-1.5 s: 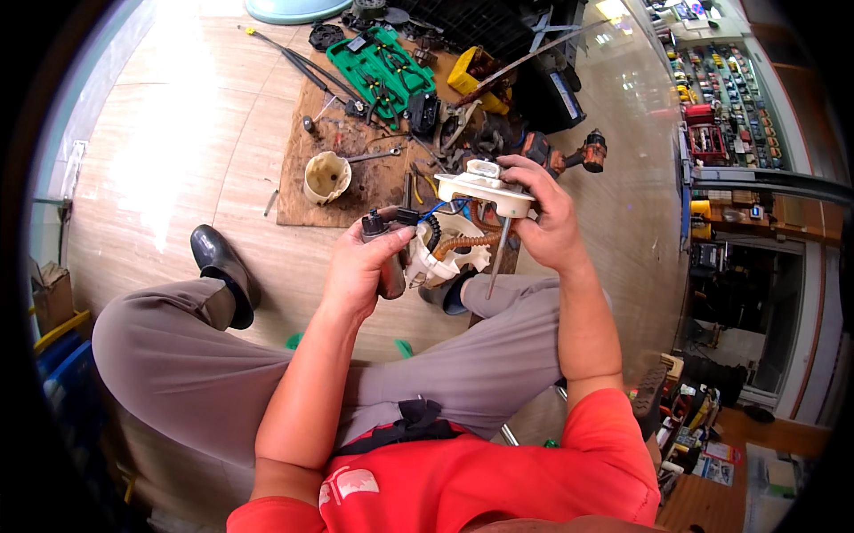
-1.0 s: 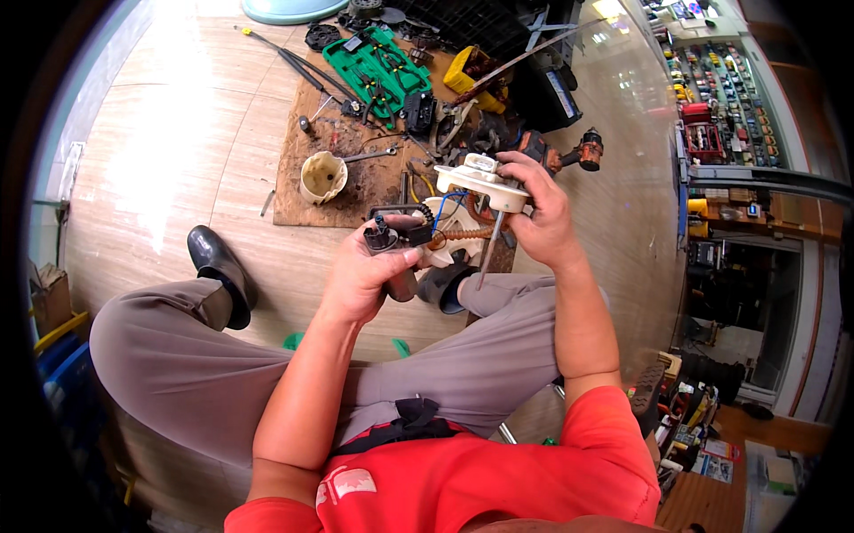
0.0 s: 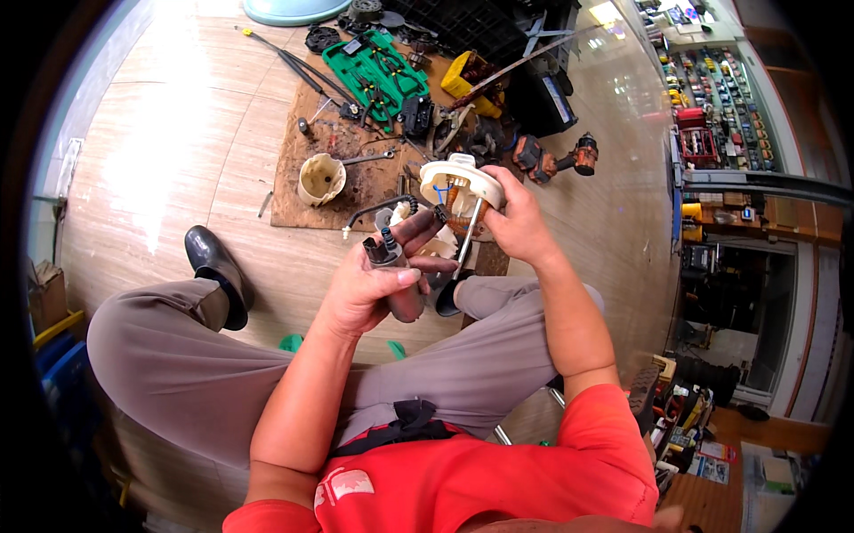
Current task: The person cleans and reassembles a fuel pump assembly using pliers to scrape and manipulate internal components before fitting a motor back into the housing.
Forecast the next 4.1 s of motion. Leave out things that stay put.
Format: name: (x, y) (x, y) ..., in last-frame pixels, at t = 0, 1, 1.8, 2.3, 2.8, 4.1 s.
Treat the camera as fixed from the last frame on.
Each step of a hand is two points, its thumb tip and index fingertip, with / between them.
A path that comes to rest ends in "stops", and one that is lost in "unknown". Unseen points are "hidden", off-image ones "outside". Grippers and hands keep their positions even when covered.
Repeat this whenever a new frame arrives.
white fuel pump housing assembly: (460, 187) (469, 181) (482, 185) (500, 178) (482, 173) (451, 171)
cylindrical metal pump motor: (394, 270) (408, 273) (408, 277) (410, 285) (392, 267) (392, 264)
left hand: (416, 278)/(427, 213) (439, 295)/(436, 219) (428, 278)/(424, 214) (430, 277)/(427, 249) (428, 274)/(406, 248) (416, 264)/(402, 239)
right hand: (484, 206)/(481, 173) (501, 202)/(495, 165) (515, 206)/(512, 170) (531, 197)/(531, 160) (518, 190)/(509, 153) (488, 183)/(471, 147)

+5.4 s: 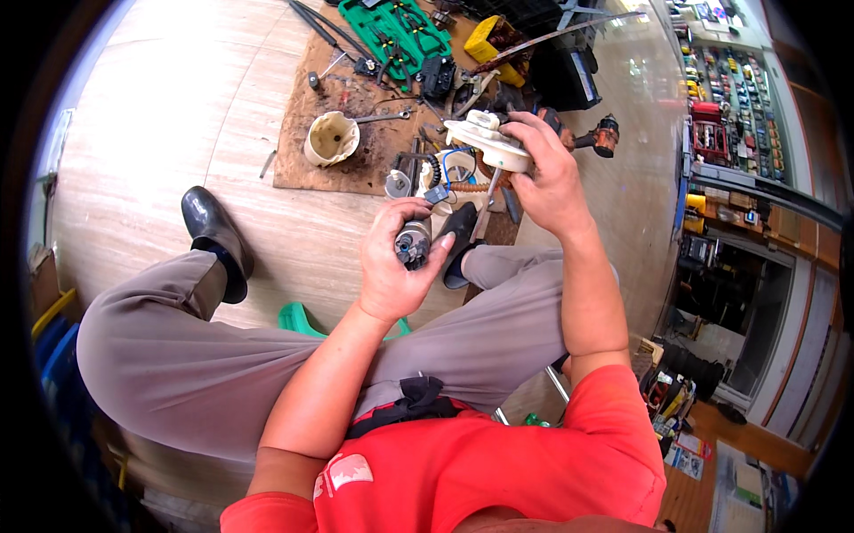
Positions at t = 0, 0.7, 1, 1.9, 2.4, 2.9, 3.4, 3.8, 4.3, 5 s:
cylindrical metal pump motor: (414, 243) (409, 219) (416, 223) (403, 223) (410, 226) (420, 227) (420, 235) (432, 248) (443, 259) (446, 263)
left hand: (442, 239)/(426, 213) (430, 232)/(409, 193) (437, 231)/(411, 196) (427, 228)/(409, 198) (437, 230)/(409, 199) (447, 237)/(418, 201) (445, 241)/(427, 211) (452, 259)/(442, 226) (453, 269)/(449, 238) (454, 274)/(457, 242)
right hand: (522, 168)/(508, 129) (515, 169)/(500, 129) (510, 168)/(497, 130) (507, 169)/(494, 130) (505, 172)/(492, 131) (503, 170)/(493, 130) (509, 165)/(495, 128) (514, 163)/(503, 126) (509, 164)/(496, 128) (505, 162)/(494, 127)

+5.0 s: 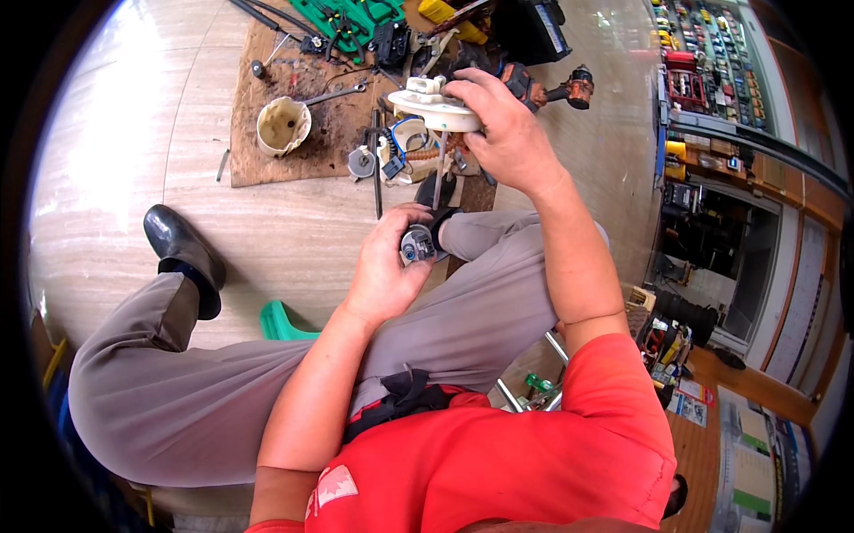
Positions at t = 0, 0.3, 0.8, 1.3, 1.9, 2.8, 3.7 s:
cylindrical metal pump motor: (416, 244) (417, 245) (417, 245) (418, 242) (416, 240) (410, 236) (406, 229)

